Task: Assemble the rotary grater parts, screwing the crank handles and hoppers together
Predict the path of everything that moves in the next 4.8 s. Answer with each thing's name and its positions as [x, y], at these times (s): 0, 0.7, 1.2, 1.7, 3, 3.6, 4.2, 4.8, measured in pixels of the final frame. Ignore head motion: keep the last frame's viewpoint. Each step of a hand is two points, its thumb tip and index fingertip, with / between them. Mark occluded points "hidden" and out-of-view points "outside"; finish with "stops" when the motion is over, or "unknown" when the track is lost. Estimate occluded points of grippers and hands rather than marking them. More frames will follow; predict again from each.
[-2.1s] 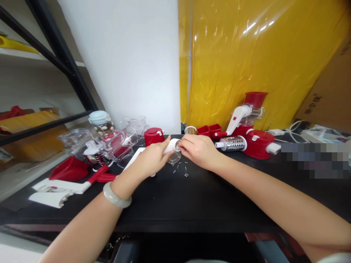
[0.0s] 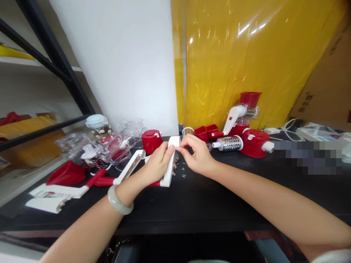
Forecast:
white crank handle with red grip: [167, 165] [166, 164] [164, 162] [152, 152] [154, 161] [157, 172] [166, 168] [166, 170]
flat white handle cover: [169, 167] [169, 165] [171, 161] [186, 139] [135, 175] hidden hidden hidden
small red latch piece: hidden hidden [167, 147] [155, 137] [165, 151] hidden hidden hidden
left hand: [177, 145]/[173, 153] [170, 141]/[174, 153] [169, 139]/[172, 151] [152, 128]/[163, 143] [166, 150]/[170, 155] [171, 162]/[175, 153] [170, 167]/[176, 169] [169, 169]/[173, 171]
right hand: [179, 148]/[184, 153] [177, 150]/[179, 148] [181, 147]/[180, 148] [195, 127]/[197, 128] [177, 150]/[175, 150] [167, 161]/[172, 162] [173, 163]/[174, 165] [172, 167]/[175, 169]

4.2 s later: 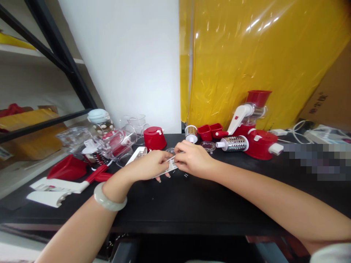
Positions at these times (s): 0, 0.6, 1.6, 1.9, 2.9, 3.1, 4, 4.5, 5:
white crank handle with red grip: [168, 167] [168, 168] [169, 158] [169, 159] [168, 153] [169, 156] [167, 164] stops
left hand: [173, 166]/[178, 168] [171, 168]/[175, 169] [171, 161]/[175, 162] [172, 162]/[173, 166] [169, 157]/[173, 157] [172, 159]/[176, 158] [177, 160]/[178, 158] [177, 159]/[178, 159] [175, 162]/[178, 159]
right hand: [176, 162]/[177, 163] [175, 166]/[177, 168] [174, 159]/[177, 161] [173, 160]/[177, 161] [180, 153]/[180, 152] [179, 154]/[182, 155] [177, 157]/[180, 159] [180, 160]/[183, 161] [177, 160]/[178, 162]

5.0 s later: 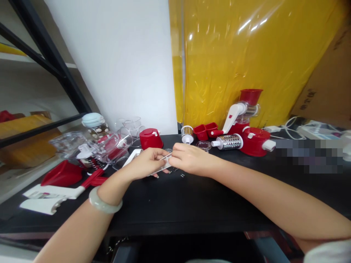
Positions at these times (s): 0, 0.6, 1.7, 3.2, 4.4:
white crank handle with red grip: [163, 164] [165, 162] [163, 152] [165, 155] [142, 177]
small red latch piece: hidden [170, 157] [170, 150] [170, 153] hidden
left hand: [170, 163]/[173, 160] [169, 162]/[172, 160] [172, 154]/[170, 150] [176, 159]/[175, 146] [146, 134]/[142, 125]
right hand: [172, 161]/[173, 163] [173, 157]/[178, 158] [174, 150]/[177, 147] [175, 151]/[170, 140] [154, 162]/[153, 153]

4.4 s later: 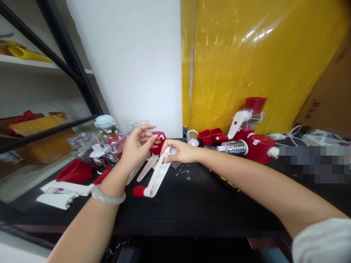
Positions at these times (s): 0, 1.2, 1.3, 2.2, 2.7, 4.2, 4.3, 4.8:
white crank handle with red grip: [158, 175] [136, 174] [145, 166] stops
black and yellow screwdriver: [226, 181] [226, 181] [226, 181] [226, 181] [215, 172] [252, 174] [253, 174] [254, 171]
small clear plastic cover: [176, 164] [176, 164] [176, 164] [176, 164] [176, 160] hidden [184, 143] [179, 145]
left hand: [158, 137]/[154, 128] [158, 138]/[153, 131] [160, 140]/[156, 134] [182, 170]/[185, 168] [170, 157]/[172, 152] unknown
right hand: [164, 164]/[163, 155] [147, 166]/[141, 156] unknown

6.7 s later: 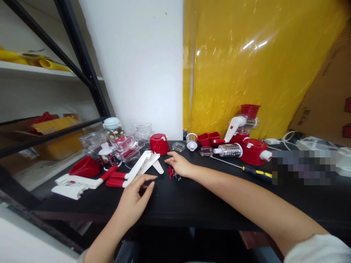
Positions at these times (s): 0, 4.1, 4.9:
assembled rotary grater with red base: [244, 128] [191, 147] [191, 143]
red food pusher: [250, 111] [199, 119] [197, 120]
left hand: [154, 184]/[155, 179] [182, 150]/[182, 137] [182, 147]/[178, 135]
right hand: [169, 162]/[166, 154] [191, 125]/[201, 122] [202, 118]/[193, 113]

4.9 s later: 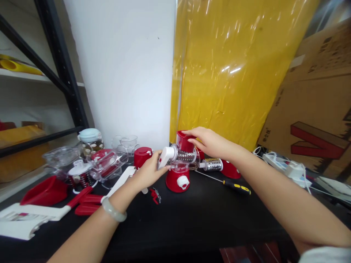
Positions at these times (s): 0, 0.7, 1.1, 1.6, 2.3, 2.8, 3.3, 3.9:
red food pusher: [185, 141] [188, 123] [212, 136] hidden hidden hidden hidden hidden
left hand: [170, 166]/[166, 153] [167, 162]/[164, 147] [166, 162]/[163, 147] [167, 162]/[163, 147] [176, 160]/[172, 144] [175, 153]/[173, 147] [175, 153]/[171, 149] [174, 154]/[169, 149]
right hand: [190, 140]/[182, 134] [190, 119]/[186, 121] [211, 129]/[211, 132] unknown

